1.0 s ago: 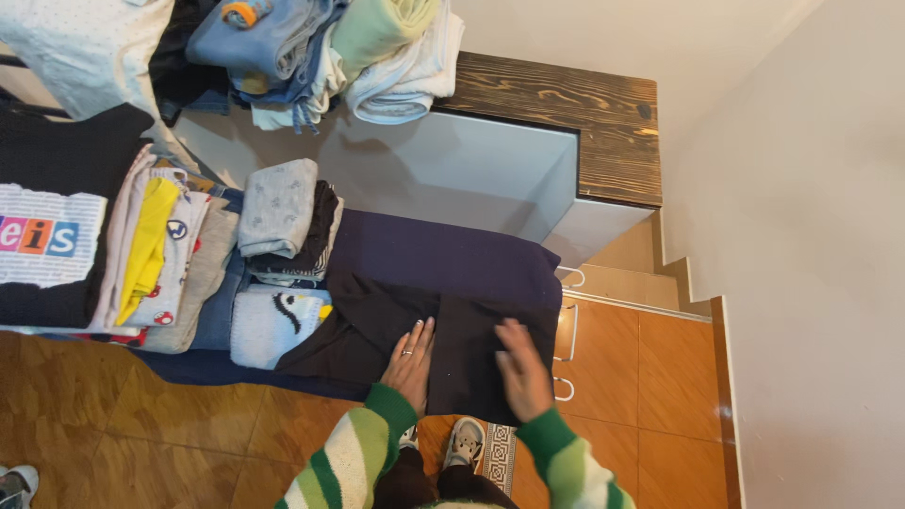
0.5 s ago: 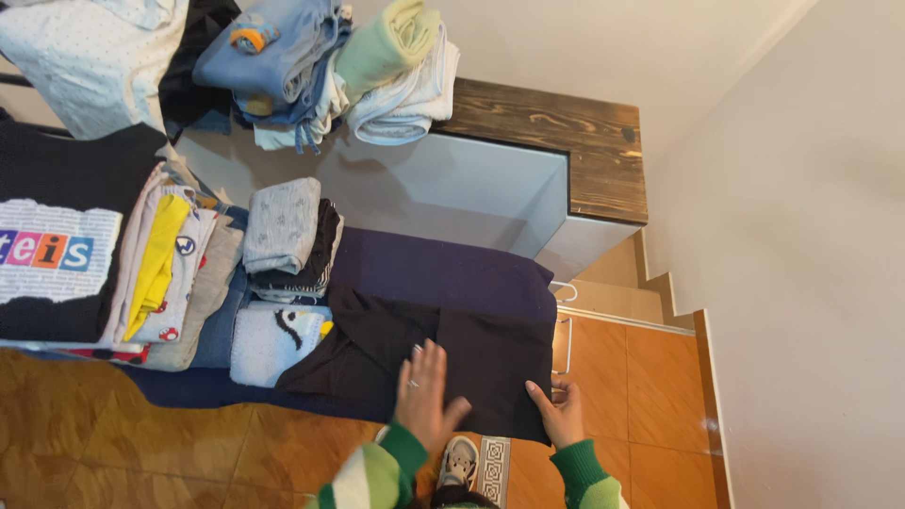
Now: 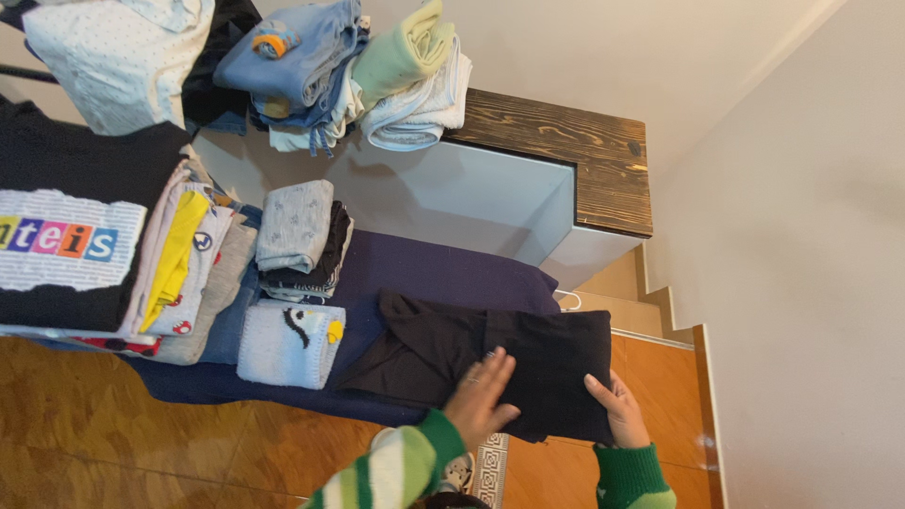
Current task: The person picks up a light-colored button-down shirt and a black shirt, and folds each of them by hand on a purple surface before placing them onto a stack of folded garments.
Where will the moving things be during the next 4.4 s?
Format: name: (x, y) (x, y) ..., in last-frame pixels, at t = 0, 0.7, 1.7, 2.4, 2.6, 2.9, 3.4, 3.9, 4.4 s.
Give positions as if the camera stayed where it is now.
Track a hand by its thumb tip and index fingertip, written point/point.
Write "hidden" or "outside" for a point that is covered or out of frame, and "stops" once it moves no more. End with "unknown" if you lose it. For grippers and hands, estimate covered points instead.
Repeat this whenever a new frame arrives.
black shirt: (488, 368) (466, 365) (440, 355) (427, 349) (426, 342) (436, 306) (474, 311) (481, 315) (479, 318)
left hand: (513, 407)/(504, 357) (398, 288)/(383, 300) (407, 347)/(410, 322) (420, 354)/(399, 315) (428, 367)/(408, 339) (389, 304)/(432, 289) (409, 340)/(406, 334) (437, 344)/(426, 348) (432, 328)/(421, 336)
right hand: (584, 378)/(574, 358) (528, 375)/(533, 352) (446, 369)/(461, 331) (449, 360)/(477, 325) (441, 373)/(471, 345) (462, 352)/(452, 301) (514, 387)/(502, 363) (524, 364)/(529, 370) (487, 373)/(494, 355)

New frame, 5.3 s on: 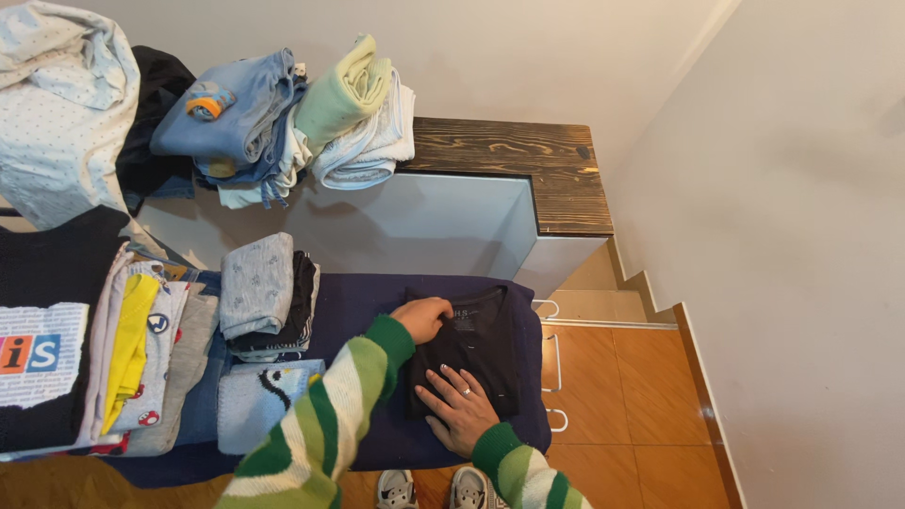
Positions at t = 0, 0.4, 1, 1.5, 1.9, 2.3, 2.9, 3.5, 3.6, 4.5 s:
black shirt: (467, 351) (465, 347) (465, 350) (458, 354) (458, 354) (463, 368) (416, 428) outside outside outside
left hand: (439, 320)/(450, 316) (420, 302)/(424, 298) (417, 328)/(408, 335) (424, 366)/(410, 347) (432, 375)/(400, 353) (431, 379)/(427, 371) (370, 464)/(355, 412) outside outside (362, 390)/(343, 343)
right hand: (428, 417)/(417, 388) (428, 417)/(419, 387) (428, 418)/(421, 389) (493, 384)/(506, 363) (495, 375)/(518, 361) (495, 390)/(499, 382) (480, 410)/(470, 394) outside/(9, 265) (12, 320)/(51, 260) (466, 352)/(471, 338)

